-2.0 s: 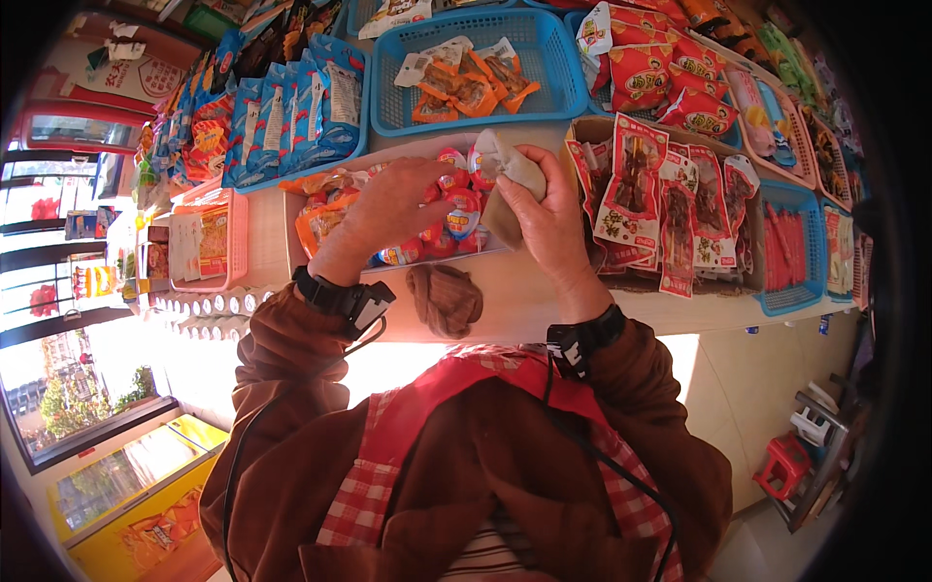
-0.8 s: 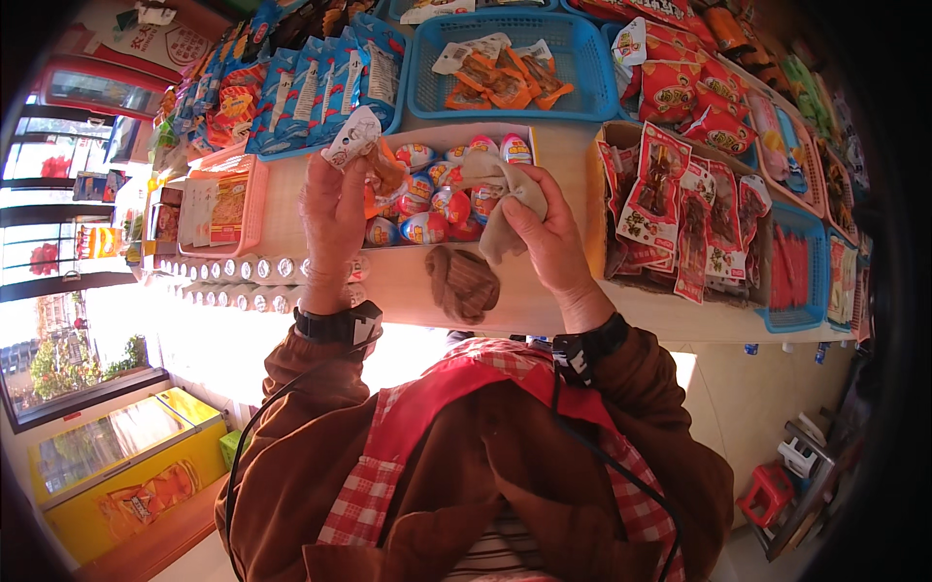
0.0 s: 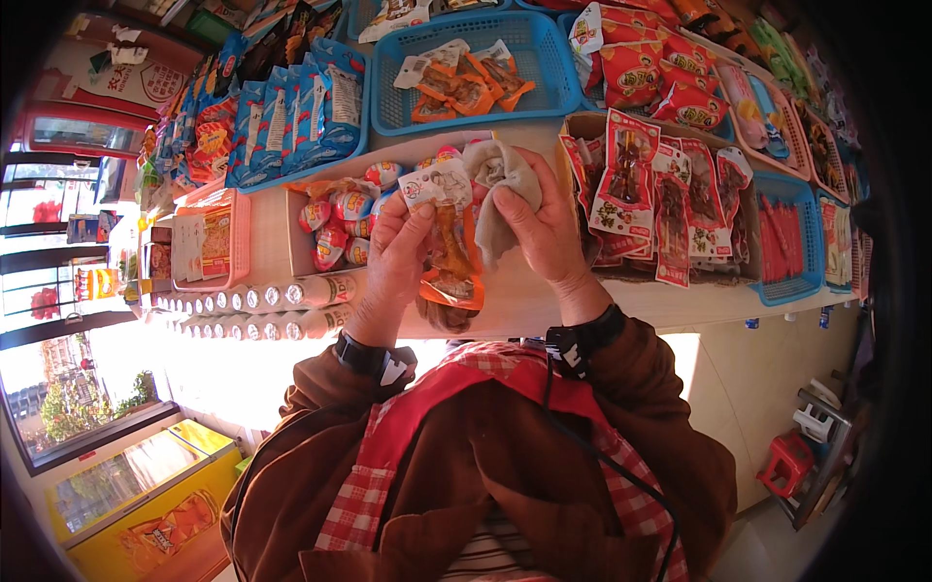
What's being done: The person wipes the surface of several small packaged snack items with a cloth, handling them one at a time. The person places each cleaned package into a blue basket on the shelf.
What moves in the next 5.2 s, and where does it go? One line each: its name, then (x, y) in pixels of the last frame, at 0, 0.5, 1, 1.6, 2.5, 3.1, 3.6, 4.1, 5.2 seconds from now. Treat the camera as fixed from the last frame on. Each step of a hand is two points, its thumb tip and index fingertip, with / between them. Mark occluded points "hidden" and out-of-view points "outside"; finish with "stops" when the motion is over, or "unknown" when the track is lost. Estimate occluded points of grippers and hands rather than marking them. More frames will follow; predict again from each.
light grey cloth: (502, 189) (507, 180) (467, 232) (516, 206) (495, 239) (495, 234) (531, 202) (531, 223) (530, 245)
orange and white snack packet: (449, 240) (473, 269) (457, 305) (480, 271) (469, 292) (465, 236) (483, 261) (489, 240) (514, 299)
left hand: (423, 208)/(434, 185) (454, 225)/(468, 205) (473, 255)/(472, 213) (478, 284)/(486, 219) (486, 300)/(484, 228) (473, 258)/(450, 195) (484, 276)/(487, 230) (478, 258)/(474, 204) (501, 255)/(516, 227)
right hand: (491, 195)/(490, 160) (495, 183)/(503, 153) (457, 240)/(459, 194) (504, 215)/(503, 179) (482, 239)/(487, 197) (483, 236)/(489, 201) (517, 204)/(529, 176) (525, 226)/(523, 189) (513, 236)/(521, 194)

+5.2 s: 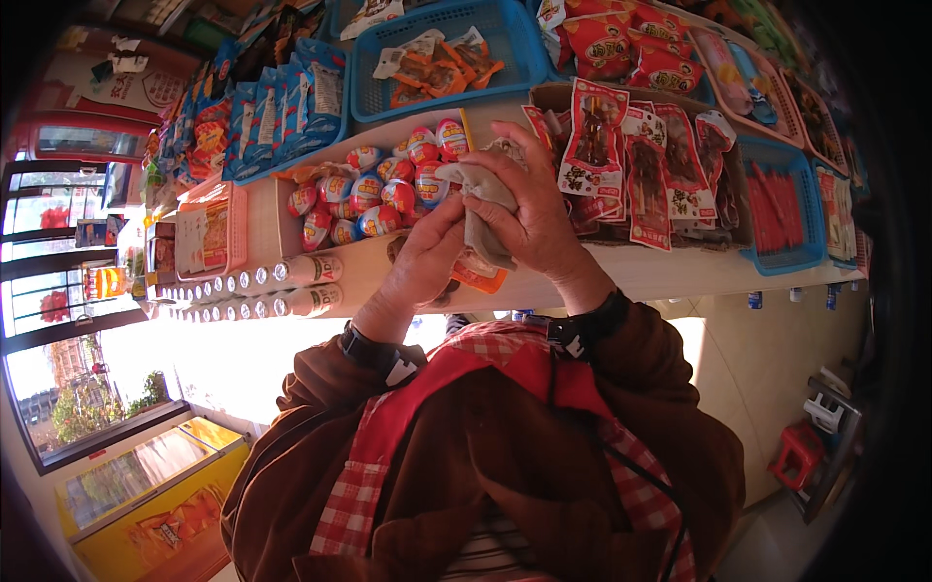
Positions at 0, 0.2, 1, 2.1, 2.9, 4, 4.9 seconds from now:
light grey cloth: (488, 207) (514, 168) (484, 182) (414, 227) (379, 266) stops
orange and white snack packet: (473, 259) (487, 251) (441, 242) (383, 283) (374, 321) (371, 264) (363, 238)
left hand: (467, 222)/(482, 196) (484, 239)/(501, 214) (423, 251)/(447, 227) (367, 285)/(393, 242) (377, 293)/(398, 278) (365, 278)/(383, 242) (367, 265)/(377, 233)
right hand: (471, 199)/(475, 158) (508, 152)/(518, 126) (470, 178)/(481, 146) (398, 222)/(413, 191) (365, 263)/(373, 224) (373, 261)/(362, 230) (365, 283)/(386, 218)

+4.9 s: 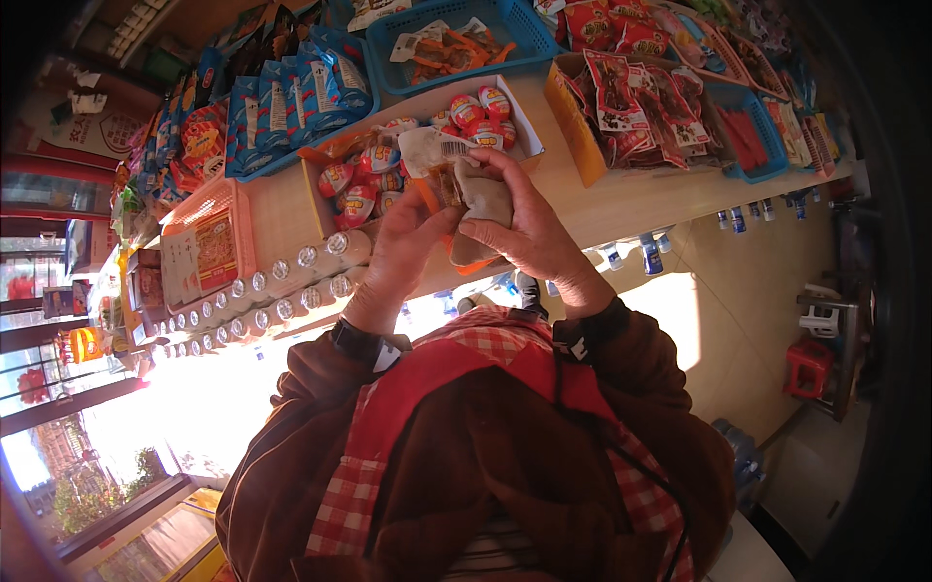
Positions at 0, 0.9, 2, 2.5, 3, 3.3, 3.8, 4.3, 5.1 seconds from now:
light grey cloth: (484, 204) (481, 196) (472, 221) (491, 203) (480, 196) (484, 183) (502, 166) (527, 142) (496, 152)
orange and white snack packet: (441, 186) (442, 185) (464, 279) (407, 173) (400, 178) (401, 177) (410, 128) (410, 59) (412, 63)
orange and white snack packet: (341, 145) (341, 145) (341, 145) (341, 145) (341, 145) (341, 145) (341, 145) (355, 142) (375, 137)
left hand: (450, 212)/(453, 181) (450, 211)/(448, 176) (476, 241)/(483, 203) (426, 189)/(424, 164) (405, 184)/(409, 159) (415, 188)/(411, 161) (396, 111)/(402, 97) (388, 41)/(388, 44) (354, 144)/(363, 127)
right hand: (471, 217)/(478, 153) (474, 202)/(484, 138) (458, 203)/(471, 160) (491, 180)/(492, 149) (465, 190)/(469, 152) (470, 180)/(477, 145) (492, 150)/(500, 125) (519, 125)/(522, 107) (485, 132)/(483, 112)

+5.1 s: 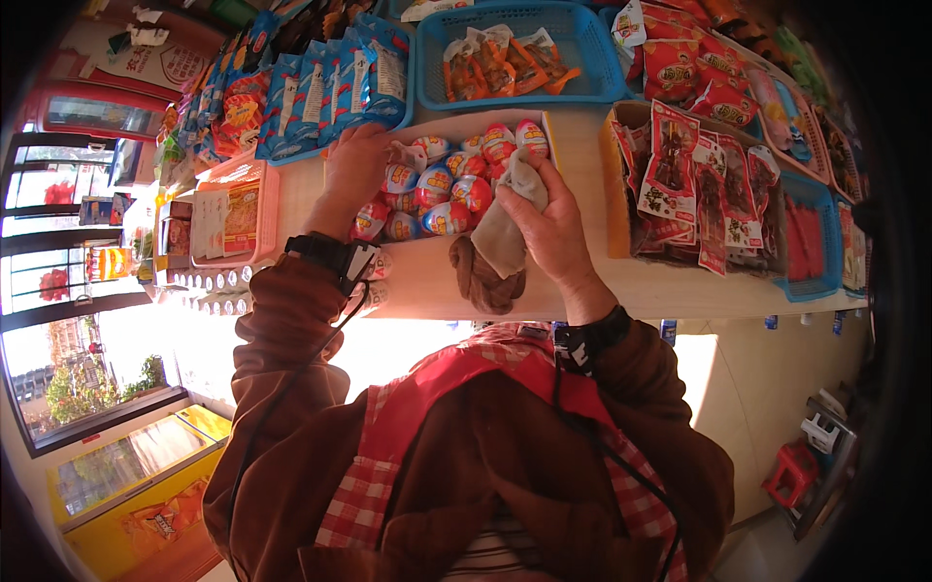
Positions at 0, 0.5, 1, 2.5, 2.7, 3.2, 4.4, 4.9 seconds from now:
light grey cloth: (510, 211) (467, 223) (483, 210) (491, 219) (474, 232) (503, 208) (462, 258) (463, 264)
orange and white snack packet: (399, 154) (415, 167) (412, 301) (386, 286) (394, 241) (408, 278) (391, 264) (347, 250)
left hand: (381, 153)/(393, 136) (416, 164)/(423, 155) (448, 235)/(464, 215) (448, 278)/(457, 221) (436, 251)/(430, 196) (449, 279)/(461, 223) (421, 249)/(433, 214) (394, 231)/(395, 189)
right hand: (501, 188)/(509, 159) (468, 231)/(471, 183) (499, 198)/(518, 168) (507, 206)/(520, 180) (472, 239)/(481, 200) (522, 191)/(535, 170) (451, 274)/(452, 240) (457, 278)/(467, 237)

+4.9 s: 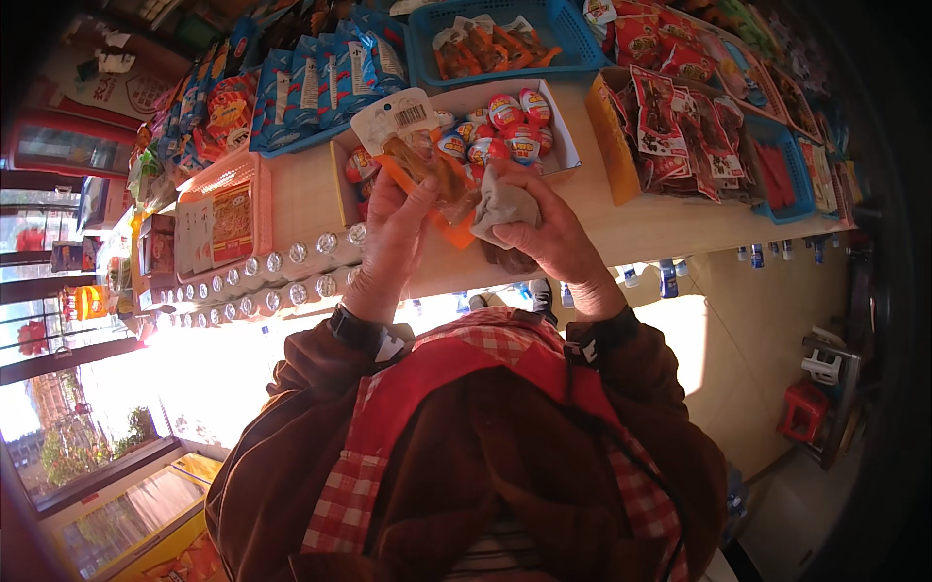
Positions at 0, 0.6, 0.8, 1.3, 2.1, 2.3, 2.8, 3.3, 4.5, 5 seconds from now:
light grey cloth: (504, 207) (536, 177) (532, 184) (553, 185) (542, 204) (508, 220) (537, 202) (520, 205) (551, 186) (523, 208)
orange and white snack packet: (422, 164) (438, 180) (423, 171) (439, 175) (469, 196) (478, 216) (494, 204) (503, 206) (476, 185) (468, 182)
left hand: (432, 180)/(425, 144) (436, 188)/(434, 154) (425, 182)/(419, 149) (437, 192)/(438, 162) (452, 205)/(457, 153) (466, 203)/(469, 160) (492, 238)/(504, 198) (498, 238)/(507, 205) (473, 210)/(478, 174) (471, 210)/(470, 170)
right hand: (500, 221)/(504, 181) (521, 173)/(531, 153) (515, 190)/(521, 157) (542, 179)/(553, 155) (529, 197)/(536, 163) (493, 243)/(489, 197) (525, 193)/(538, 163) (517, 210)/(521, 172) (542, 173)/(554, 142) (511, 199)/(521, 174)

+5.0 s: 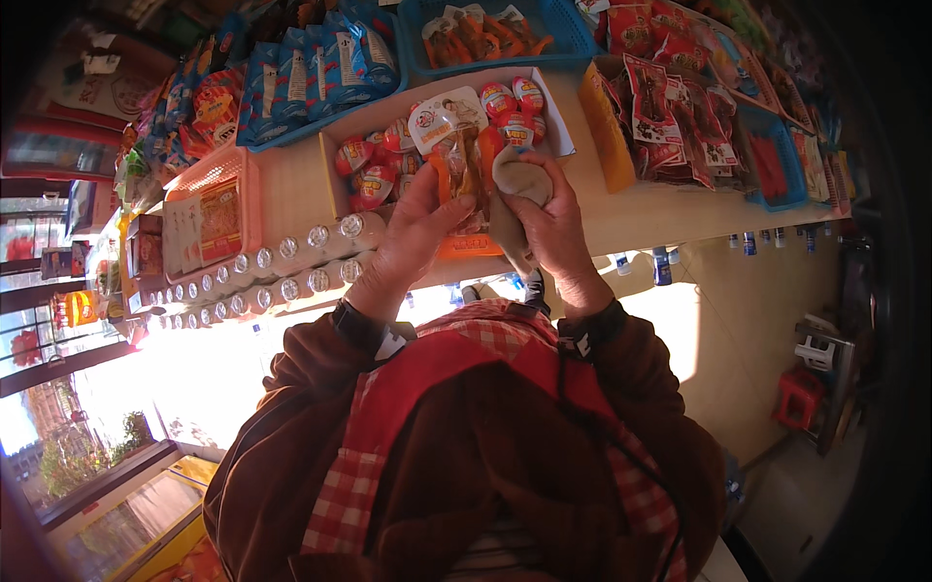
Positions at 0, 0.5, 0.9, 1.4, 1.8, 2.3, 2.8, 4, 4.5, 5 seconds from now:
light grey cloth: (518, 196) (535, 194) (554, 140) (560, 123) (555, 216) (563, 197) (538, 209) (567, 199) (572, 222) (557, 209)
brown cloth: (512, 229) (512, 229) (512, 229) (512, 229) (505, 222) (461, 232) (483, 246) (444, 238) (468, 241) (530, 241)
orange and white snack packet: (460, 172) (500, 196) (485, 100) (458, 36) stops
left hand: (466, 199)/(464, 158) (498, 225)/(502, 192) (495, 114)/(492, 95) (461, 45)/(461, 33) (505, 257)/(495, 219) (460, 249)/(447, 227) (488, 259)/(485, 239) (454, 250)/(436, 228) (468, 258)/(454, 236) (522, 260)/(523, 232)
right hand: (506, 187)/(515, 162) (520, 194)/(531, 161) (544, 133)/(554, 108) (550, 106)/(553, 86) (547, 215)/(542, 186) (566, 212)/(562, 179) (563, 215)/(539, 201) (580, 209)/(563, 195) (581, 224)/(566, 210) (571, 216)/(556, 198)

